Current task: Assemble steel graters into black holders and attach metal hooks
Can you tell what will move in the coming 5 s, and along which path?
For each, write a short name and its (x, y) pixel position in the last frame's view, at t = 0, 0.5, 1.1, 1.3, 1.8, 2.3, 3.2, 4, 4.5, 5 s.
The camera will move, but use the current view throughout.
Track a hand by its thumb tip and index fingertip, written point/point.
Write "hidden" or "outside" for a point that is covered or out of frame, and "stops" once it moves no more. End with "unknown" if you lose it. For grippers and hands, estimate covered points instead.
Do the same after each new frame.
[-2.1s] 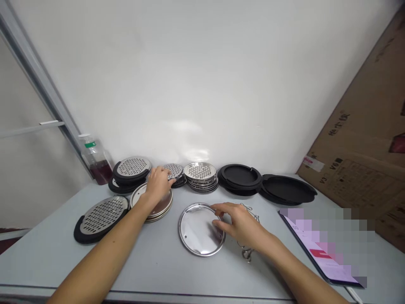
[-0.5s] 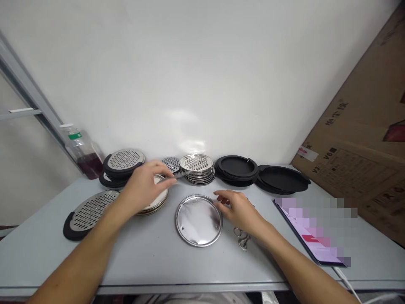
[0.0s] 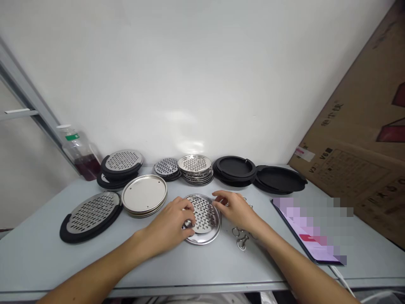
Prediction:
round steel base tray: (199, 220) (199, 220) (199, 220) (199, 220) (195, 219) (196, 221) (198, 224) (197, 228) stops
small spiked steel grater disc: (198, 214) (198, 214) (196, 213) (196, 214) (197, 217) (198, 220) (199, 223) (197, 227) stops
left hand: (192, 231)/(194, 228) (188, 224)/(194, 216) (184, 208)/(193, 208) (184, 208)/(193, 209) (194, 221)/(199, 205) (199, 238)/(206, 213) (200, 243)/(208, 216) (189, 207)/(197, 204) (191, 205)/(197, 203) (190, 203)/(199, 205)
right hand: (214, 201)/(211, 196) (214, 211)/(207, 202) (213, 212)/(207, 206) (213, 212)/(206, 206) (214, 213)/(206, 203) (216, 225)/(206, 202) (215, 231)/(203, 201) (205, 211)/(200, 202) (203, 214)/(198, 208) (203, 213)/(200, 214)

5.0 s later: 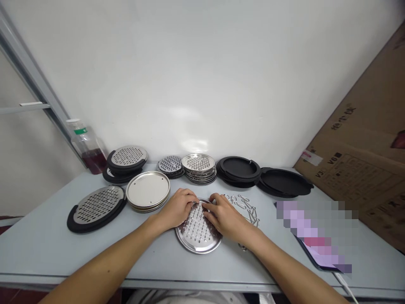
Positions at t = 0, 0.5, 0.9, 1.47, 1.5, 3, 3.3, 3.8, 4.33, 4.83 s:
round steel base tray: (199, 226) (201, 230) (200, 230) (201, 232) (201, 232) (201, 236) stops
small spiked steel grater disc: (199, 225) (201, 229) (199, 229) (201, 231) (201, 231) (200, 236) stops
perforated steel grater lid: (199, 162) (199, 162) (199, 162) (199, 162) (199, 162) (200, 163) (200, 162) (199, 159) (200, 180) (202, 211)
left hand: (193, 201)/(201, 204) (192, 205)/(201, 208) (191, 205)/(199, 205) (190, 209)/(200, 210) (190, 209)/(200, 210) (196, 172)/(199, 169) (195, 170)/(198, 172) (190, 168)/(194, 168) (179, 173)/(181, 176) (183, 210)/(188, 191)
right hand: (205, 212)/(202, 212) (205, 214)/(200, 212) (206, 213)/(201, 208) (206, 215)/(202, 213) (206, 215)/(202, 213) (207, 215)/(201, 210) (205, 221)/(200, 208) (205, 230)/(202, 198) (214, 201)/(223, 171) (222, 227)/(213, 187)

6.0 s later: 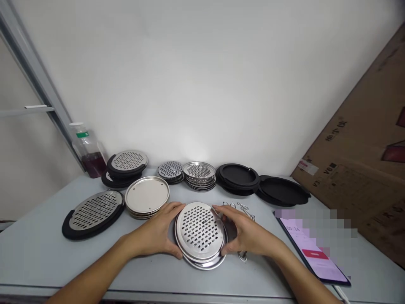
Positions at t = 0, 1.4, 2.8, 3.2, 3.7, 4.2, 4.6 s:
round steel base tray: (202, 258) (202, 245) hidden (204, 243) stops
perforated steel grater lid: (200, 231) (202, 236) stops
round black holder: (238, 176) (238, 176) (238, 176) (238, 176) (237, 175) (244, 187) (238, 193)
left hand: (182, 258)/(190, 206) (189, 269)/(194, 210) unknown
right hand: (223, 259)/(212, 207) (219, 265)/(208, 211) (218, 267)/(207, 212) (240, 193)/(235, 183) (242, 189)/(233, 182) (237, 199)/(232, 189) (226, 203)/(229, 203)

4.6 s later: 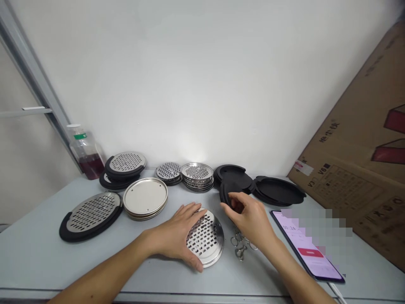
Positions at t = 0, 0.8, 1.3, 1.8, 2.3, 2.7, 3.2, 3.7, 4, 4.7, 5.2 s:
round steel base tray: (202, 243) (202, 243) (208, 242) (213, 241) (217, 240) (254, 223) (218, 235) (213, 235) (210, 235) (210, 236) (205, 236)
perforated steel grater lid: (203, 237) (203, 237) (203, 237) (219, 243) (220, 231) (254, 217) (217, 228) (212, 228) (209, 228) (209, 229) (204, 228)
round black holder: (235, 193) (211, 225) (207, 235) (194, 235) (195, 234) (196, 236) (189, 240) stops
left hand: (199, 275)/(206, 210) (187, 220)/(200, 210) (203, 237)/(192, 238) (182, 210)/(194, 204) (180, 210)/(193, 203) (182, 212)/(193, 205) (188, 268)/(194, 203) (190, 272)/(200, 213) (189, 274)/(200, 213) (188, 275)/(197, 221) (187, 272)/(192, 225)
right hand: (223, 203)/(226, 203) (217, 203)/(214, 200) (231, 204)/(225, 202) (218, 216)/(214, 215) (223, 213)/(222, 215) (269, 204)/(263, 200) (234, 214)/(227, 204) (228, 261)/(222, 215) (226, 257)/(220, 216) (235, 259)/(215, 212) (224, 259)/(211, 212)

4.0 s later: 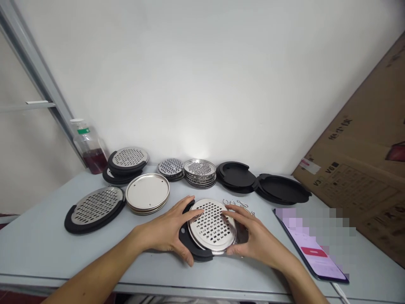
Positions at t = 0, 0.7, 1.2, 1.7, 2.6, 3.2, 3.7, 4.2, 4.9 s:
round black holder: (193, 236) (193, 236) (194, 236) (198, 237) (198, 237) (199, 238) (199, 237) (199, 236) (201, 234)
left hand: (190, 269)/(203, 210) (189, 270)/(199, 218) (189, 267)/(194, 221) (189, 265)/(199, 201) (190, 264)/(194, 196) unknown
right hand: (228, 254)/(223, 214) (237, 257)/(217, 209) (226, 256)/(213, 209) (225, 251)/(211, 206) (222, 253)/(208, 205) (221, 253)/(207, 205) (218, 255)/(208, 209) (219, 253)/(207, 205) (225, 250)/(207, 208)

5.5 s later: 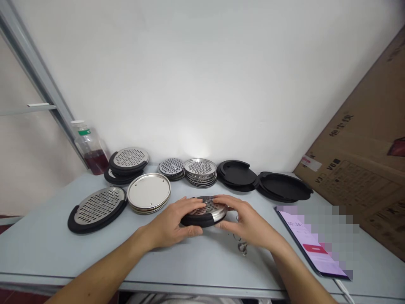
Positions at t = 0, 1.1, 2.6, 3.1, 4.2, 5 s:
round black holder: (202, 218) (207, 221) (200, 234) stops
left hand: (204, 233)/(208, 205) (199, 215)/(198, 192) (193, 217)/(190, 209) (192, 214)/(191, 205) (196, 214)/(198, 206) (223, 207)/(223, 205)
right hand: (217, 224)/(212, 202) (222, 201)/(218, 191) (218, 272)/(202, 205) (224, 208)/(223, 193) (233, 206)/(228, 201) (234, 209)/(229, 207)

